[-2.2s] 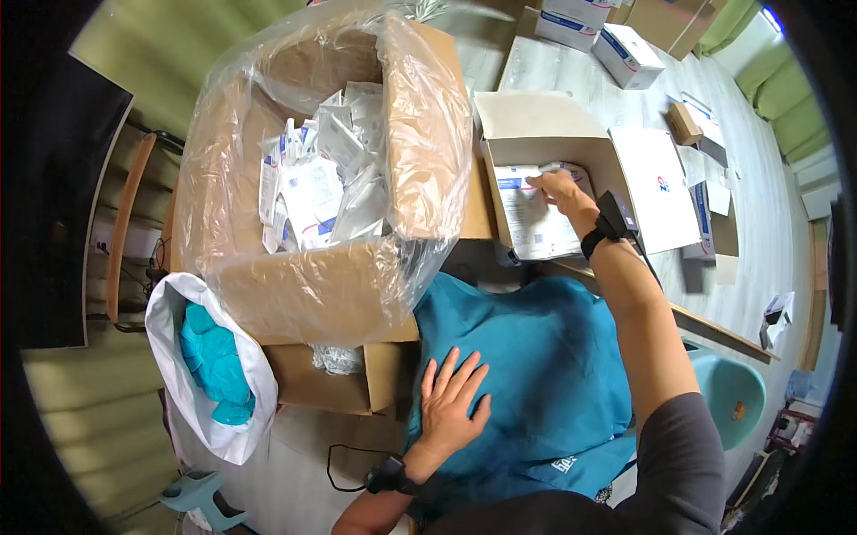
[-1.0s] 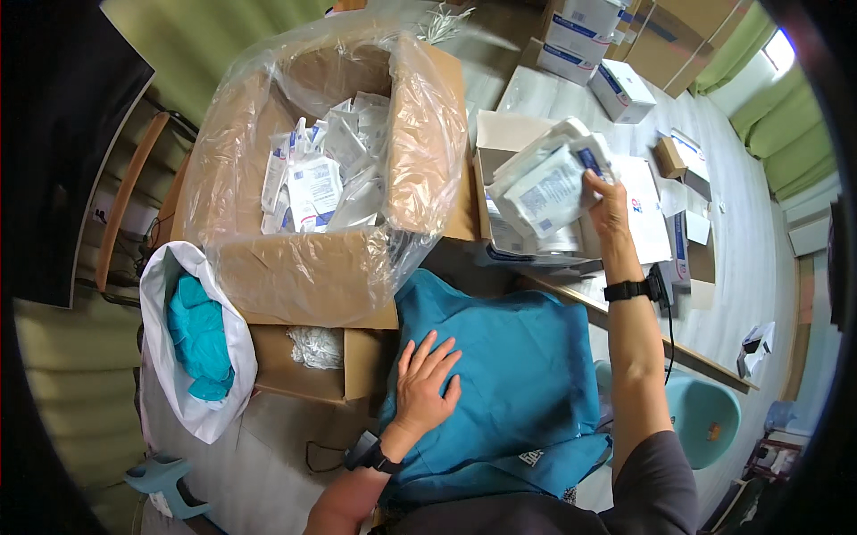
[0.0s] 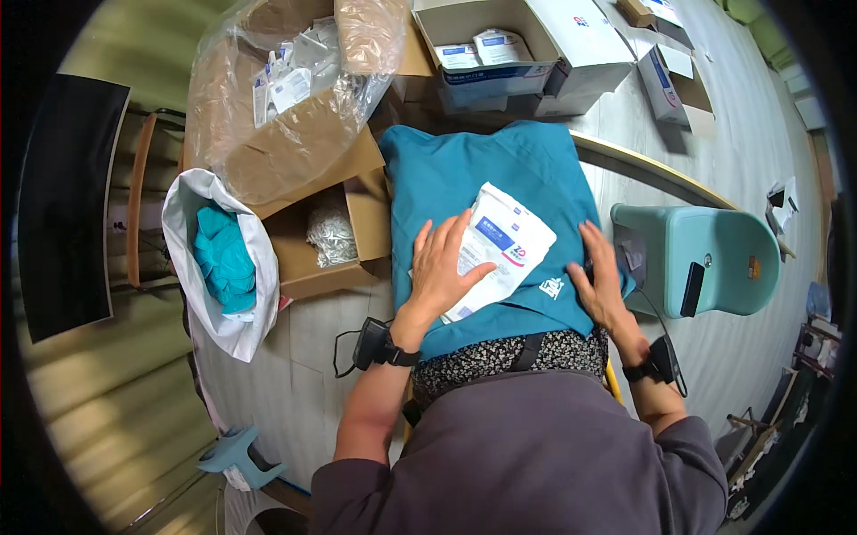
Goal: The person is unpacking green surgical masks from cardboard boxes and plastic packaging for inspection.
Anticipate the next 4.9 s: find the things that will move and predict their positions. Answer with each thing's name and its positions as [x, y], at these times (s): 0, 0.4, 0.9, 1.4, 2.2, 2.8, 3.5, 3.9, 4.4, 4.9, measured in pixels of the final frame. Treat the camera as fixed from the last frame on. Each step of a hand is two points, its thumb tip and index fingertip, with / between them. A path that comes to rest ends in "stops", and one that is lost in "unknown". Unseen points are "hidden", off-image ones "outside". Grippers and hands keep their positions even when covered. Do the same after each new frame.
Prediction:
stack of white mask packets: [493, 250] [494, 277] [477, 274] [466, 275] [478, 286] [479, 294] [484, 305] [476, 268] [496, 265] [483, 289]
left hand: [492, 267]/[466, 214] [489, 292]/[472, 241] [501, 280]/[490, 267] [530, 263]/[520, 270] [466, 238]/[458, 240] [490, 247]/[479, 238] [502, 269]/[495, 260] [528, 257]/[526, 252] [562, 313]/[554, 311] [485, 224]/[465, 239]
right hand: [572, 267]/[587, 227] [604, 324]/[606, 325] [512, 264]/[518, 257] [530, 240]/[540, 242] [538, 220]/[544, 218] [515, 223]/[525, 202] [517, 260]/[521, 259] [529, 214]/[543, 230] [547, 192]/[548, 202] [508, 207]/[517, 192]

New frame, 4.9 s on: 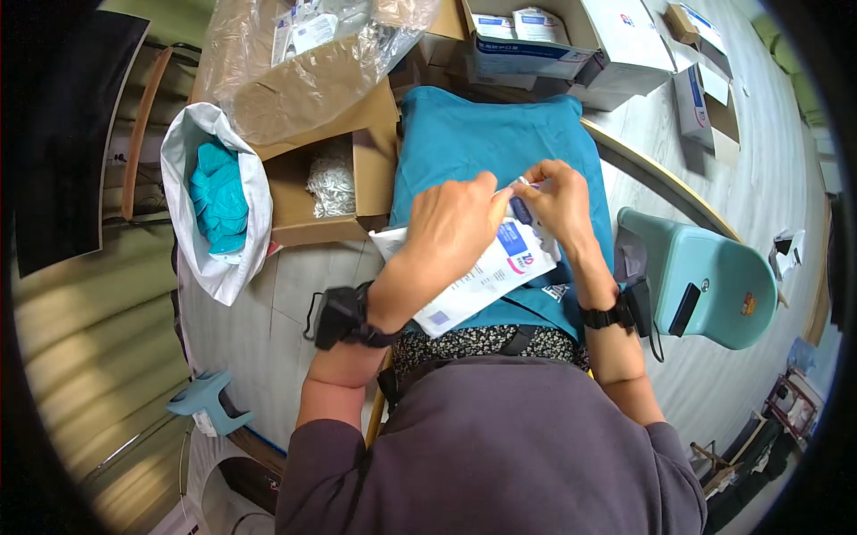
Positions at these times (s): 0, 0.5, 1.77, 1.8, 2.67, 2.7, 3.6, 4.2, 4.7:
stack of white mask packets: [482, 265] [491, 276] [486, 267] [486, 267] [468, 237] [466, 235] [486, 269] [498, 242] [491, 241]
left hand: [498, 198]/[474, 210] [533, 221]/[520, 215] [534, 205]/[523, 199] [533, 207]/[523, 201] [451, 154]/[452, 180] [444, 155]/[446, 180] [490, 246]/[481, 205] [478, 203]/[496, 209] [457, 217]/[483, 221]
right hand: [522, 186]/[533, 172] [536, 204]/[545, 210] [545, 197]/[550, 199] [543, 197]/[549, 200] [595, 156]/[600, 160] [596, 154]/[606, 153] [531, 195]/[524, 182] [571, 251]/[575, 235] [556, 275]/[542, 248]

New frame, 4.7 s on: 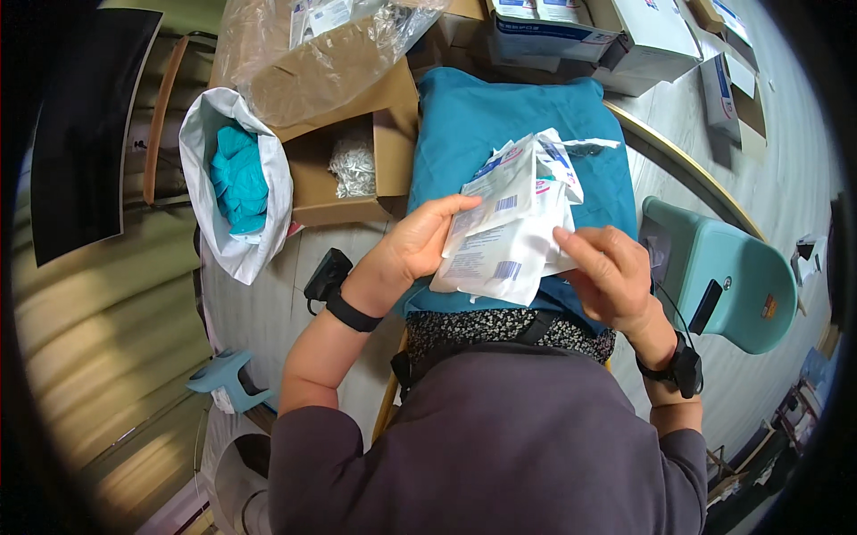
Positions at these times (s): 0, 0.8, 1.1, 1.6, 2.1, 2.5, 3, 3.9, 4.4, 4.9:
stack of white mask packets: [509, 225] [489, 185] [486, 187] [486, 181] [516, 235] [633, 180] [678, 126] outside hidden hidden
green mask with white straps: hidden hidden hidden hidden hidden hidden hidden [497, 203] [497, 203] [546, 148]
left hand: [476, 199]/[502, 203] [443, 189]/[476, 186] [459, 184]/[476, 180] [502, 205]/[490, 184] [430, 115]/[476, 120] [501, 123]/[533, 139] [528, 194]/[529, 134] [499, 146]/[504, 137] [486, 150]/[490, 131] [475, 121]/[466, 103]
right hand: [575, 264]/[560, 234] [550, 208]/[554, 158] [534, 219]/[541, 190] [548, 209]/[512, 144] [625, 237]/[618, 215] [715, 207]/[723, 183] [756, 184]/[748, 174] outside [547, 128]/[554, 134] [599, 166]/[607, 167]

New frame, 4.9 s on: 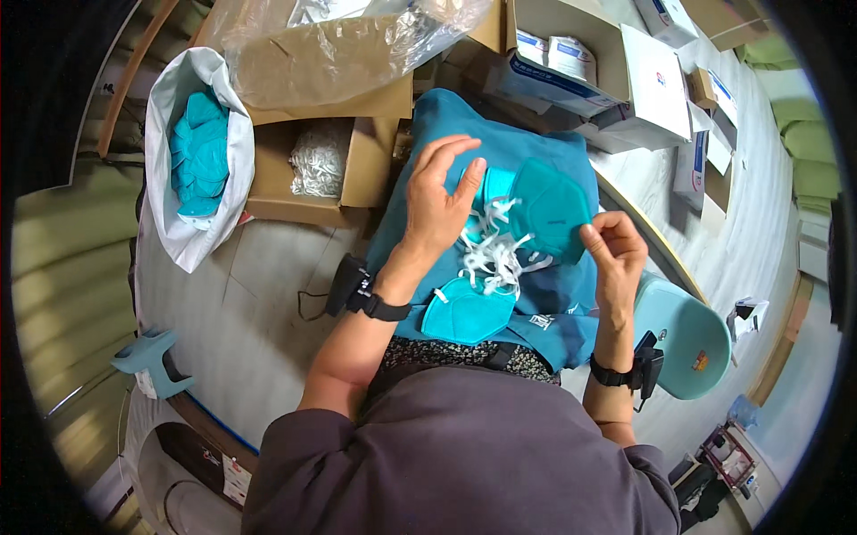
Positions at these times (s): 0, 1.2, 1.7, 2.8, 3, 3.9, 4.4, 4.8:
green mask with white straps: [549, 210] [622, 195] [562, 253] [572, 300] [580, 332] [551, 309] [563, 284] [594, 280]
left hand: [479, 161]/[472, 140] [411, 200]/[447, 248] [540, 211]/[545, 249] [489, 334]/[469, 358] [483, 330]/[458, 351] [517, 268]/[534, 302] [522, 256]/[542, 274] [474, 184]/[454, 208]
right hand: [583, 229]/[590, 231] [628, 200]/[627, 200] [587, 210]/[587, 173] [652, 270]/[677, 302] [679, 258]/[698, 296] [608, 304]/[640, 328] [619, 315]/[647, 337] [562, 362]/[590, 360]

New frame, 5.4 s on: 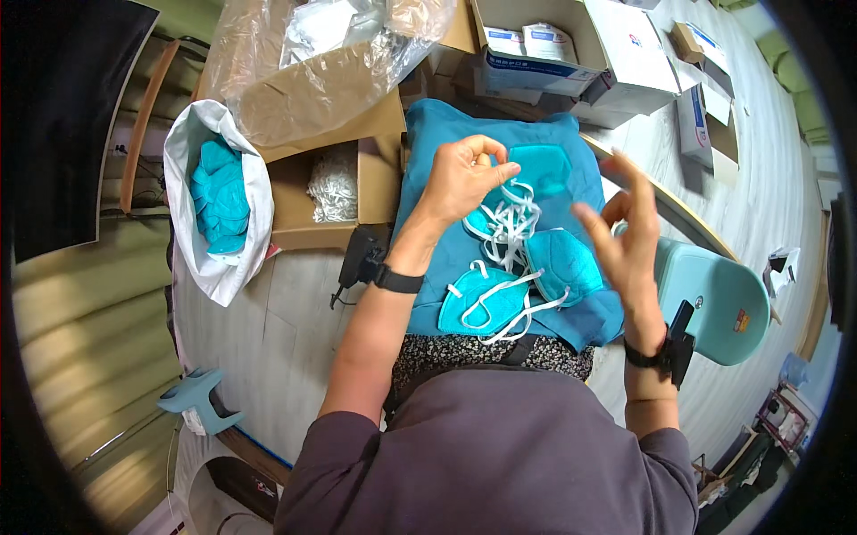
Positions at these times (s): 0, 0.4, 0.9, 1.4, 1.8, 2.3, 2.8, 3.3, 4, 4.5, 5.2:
green mask with white straps: [538, 170] [591, 137] [586, 114] [589, 104] [592, 112] [660, 127] [530, 197] [556, 216] [594, 204] [567, 169] [527, 222]
left hand: [516, 171]/[506, 164] [519, 140]/[508, 132] [551, 139]/[542, 132] [586, 190]/[553, 188] [584, 182]/[565, 196] [437, 228]/[457, 257] [499, 141]/[530, 170] [537, 200]/[541, 238] [558, 253]/[547, 284] [545, 249]/[548, 279] [443, 197]/[446, 202]
right hand: [577, 207]/[613, 156] [621, 161]/[626, 156] [629, 131]/[629, 130] [630, 111]/[620, 118] [627, 116]/[620, 129] [687, 136]/[679, 148] [580, 173]/[593, 150] [578, 173]/[566, 186] [669, 132]/[669, 140] [664, 141]/[649, 145] [552, 301]/[549, 286]

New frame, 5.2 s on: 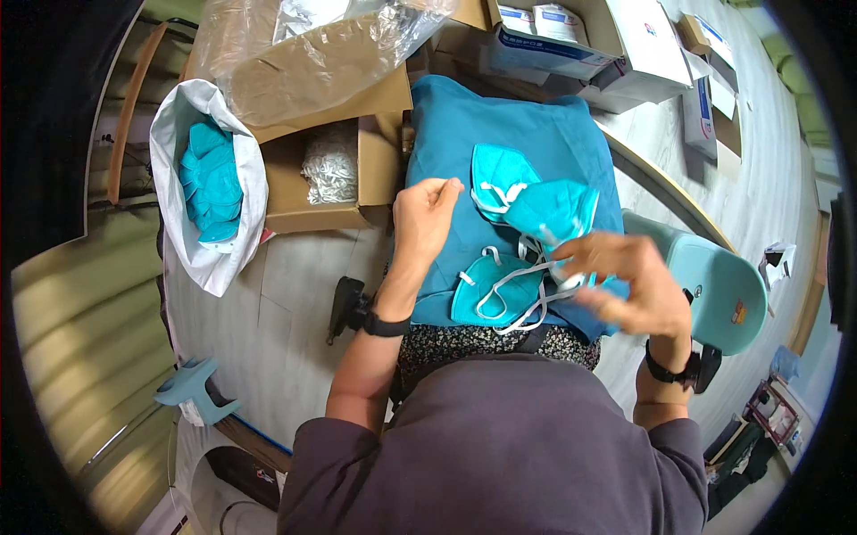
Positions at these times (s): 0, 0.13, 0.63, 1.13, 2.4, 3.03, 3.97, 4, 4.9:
green mask with white straps: [553, 211] [552, 214] [542, 215] [539, 197] stops
green mask with white straps: [501, 178] [501, 178] [498, 128] [578, 102] [590, 161] [556, 174] [553, 155] [542, 167] [578, 157]
left hand: [455, 179]/[456, 184] [469, 167]/[455, 174] [481, 140]/[471, 137] [501, 104]/[490, 97] [572, 166]/[596, 206] [590, 203]/[575, 241] [530, 219]/[551, 240] [525, 216]/[552, 236] [461, 262]/[463, 264]
right hand: [578, 295]/[573, 279] [561, 307]/[577, 295] [555, 227]/[553, 208] [612, 124]/[610, 110] [615, 143]/[617, 110] [637, 143]/[623, 148] [684, 116]/[674, 115] [678, 115]/[668, 114] [500, 335]/[501, 310]

